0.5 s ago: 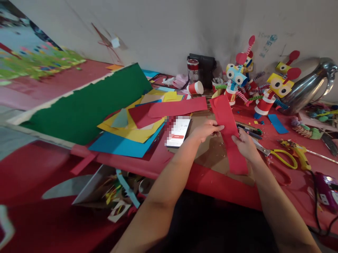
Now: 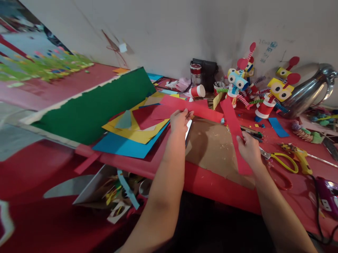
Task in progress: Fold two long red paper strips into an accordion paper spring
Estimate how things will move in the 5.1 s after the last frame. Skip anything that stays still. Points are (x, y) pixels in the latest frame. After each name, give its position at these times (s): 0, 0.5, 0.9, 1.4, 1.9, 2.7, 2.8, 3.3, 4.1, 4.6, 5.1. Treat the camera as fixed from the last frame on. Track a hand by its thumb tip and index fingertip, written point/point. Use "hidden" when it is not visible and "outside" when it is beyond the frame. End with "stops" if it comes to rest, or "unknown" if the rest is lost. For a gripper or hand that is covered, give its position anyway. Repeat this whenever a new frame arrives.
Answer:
red paper strip: (236, 135) (229, 137) (228, 163) (228, 166) (228, 166) (227, 167) (227, 166) (231, 168) (228, 168) stops
right hand: (238, 137)/(236, 141) (238, 146)/(232, 138) (231, 172)/(228, 164) (233, 175)/(228, 174) (247, 175)/(245, 178) (262, 181)/(257, 181) (263, 181)/(257, 181) (268, 189)/(250, 177) (273, 196)/(256, 182) (276, 203)/(261, 186) (259, 199)/(249, 183)

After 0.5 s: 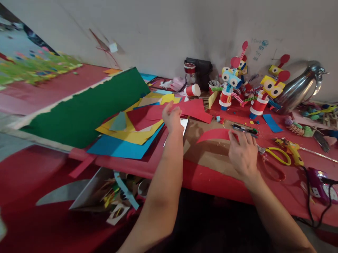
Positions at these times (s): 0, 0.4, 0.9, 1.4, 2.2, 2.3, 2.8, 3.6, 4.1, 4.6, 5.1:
red paper strip: (224, 134) (225, 159) (224, 162) (224, 162) (223, 163) (223, 163) (228, 164) (225, 164) (224, 164) (225, 162) (225, 161)
right hand: (233, 142)/(227, 135) (228, 167)/(224, 160) (229, 170)/(225, 169) (243, 170)/(242, 173) (257, 174)/(252, 175) (258, 174)/(252, 175) (263, 182)/(246, 172) (268, 188)/(252, 176) (270, 194)/(257, 179) (255, 191)/(245, 177) (235, 183)/(233, 171)

